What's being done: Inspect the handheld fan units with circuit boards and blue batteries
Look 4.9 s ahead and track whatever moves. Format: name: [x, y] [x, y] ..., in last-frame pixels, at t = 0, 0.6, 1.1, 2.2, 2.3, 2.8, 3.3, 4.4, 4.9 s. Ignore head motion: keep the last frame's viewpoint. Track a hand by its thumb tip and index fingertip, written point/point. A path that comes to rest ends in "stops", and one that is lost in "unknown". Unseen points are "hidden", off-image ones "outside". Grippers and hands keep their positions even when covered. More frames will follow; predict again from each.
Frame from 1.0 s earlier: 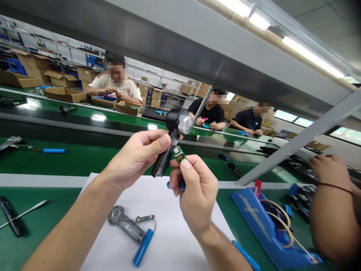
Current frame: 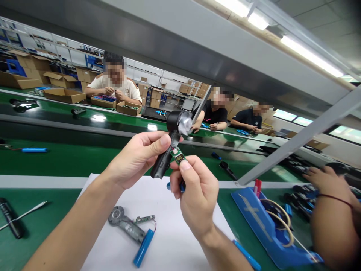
black handheld fan unit with circuit board and blue battery: [172, 143] [172, 143] [172, 143] [173, 143] [173, 143] [171, 143] [164, 136] hidden hidden
black handheld fan unit with circuit board and blue battery: [227, 169] [227, 169] [227, 169] [227, 169] [227, 169] hidden hidden [179, 170] [154, 134]
left hand: [177, 136]/[180, 143] [177, 136]/[179, 144] [178, 137]/[177, 147] [179, 137]/[175, 147] [179, 137]/[176, 147] [179, 137]/[177, 142] [175, 141]/[166, 134] [179, 165]/[177, 165] [165, 137]/[162, 138]

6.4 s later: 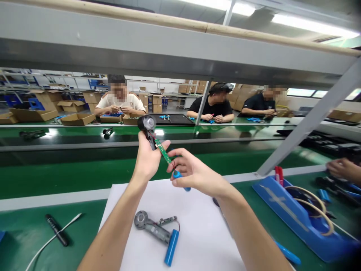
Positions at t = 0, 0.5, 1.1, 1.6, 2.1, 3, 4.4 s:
black handheld fan unit with circuit board and blue battery: [151, 139] [162, 141] [170, 141] [192, 141] [196, 224] [198, 228] [198, 228]
black handheld fan unit with circuit board and blue battery: hidden [173, 171] [173, 171] [173, 171] [150, 166] [155, 130] [182, 143]
right hand: [174, 184]/[169, 158] [182, 149]/[189, 142] [181, 154]/[173, 141] [194, 152]/[190, 145] [196, 229]/[199, 215] [169, 142]/[164, 152] [187, 154]/[186, 169]

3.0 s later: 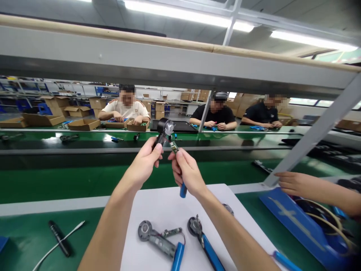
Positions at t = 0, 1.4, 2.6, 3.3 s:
black handheld fan unit with circuit board and blue battery: [164, 139] [190, 153] [188, 152] [186, 149]
left hand: [165, 143]/[165, 142] [190, 153]/[190, 151] [190, 150]/[188, 149] [190, 151]/[184, 146]
right hand: [176, 151]/[171, 160] [194, 163]/[194, 178] [192, 163]/[193, 178] [200, 160]/[195, 155]

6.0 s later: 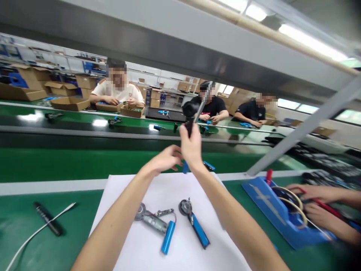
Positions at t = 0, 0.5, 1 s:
black handheld fan unit with circuit board and blue battery: [190, 124] [153, 140] [150, 144]
left hand: [183, 159]/[184, 152] [159, 137]/[156, 144] [153, 145]/[152, 148]
right hand: [183, 128]/[182, 127] [154, 145]/[154, 139] [161, 145]/[157, 148]

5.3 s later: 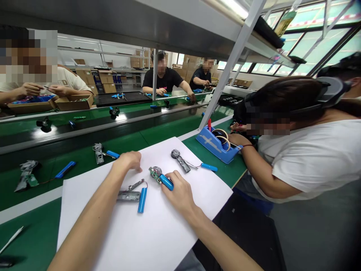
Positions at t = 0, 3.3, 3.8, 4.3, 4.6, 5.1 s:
black handheld fan unit with circuit board and blue battery: [162, 178] [243, 150] [237, 148] hidden hidden hidden
right hand: [165, 183]/[164, 180] [242, 151]/[244, 151] [238, 153]/[237, 146] [247, 172]/[246, 168] [179, 196]/[176, 181] [150, 221]/[141, 209]

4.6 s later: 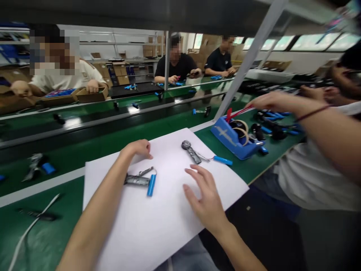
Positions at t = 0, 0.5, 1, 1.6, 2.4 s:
grey handheld fan unit with circuit board and blue battery: [135, 180] [135, 180] [140, 183] [162, 187] [153, 181]
left hand: [150, 160]/[146, 154] [139, 113]/[135, 116] [138, 189]/[139, 183] [155, 193]/[163, 181] [159, 186]/[155, 186]
right hand: [186, 187]/[184, 172] [156, 207]/[148, 195] [173, 191]/[165, 186] [173, 190]/[170, 180] [160, 184]/[159, 185]

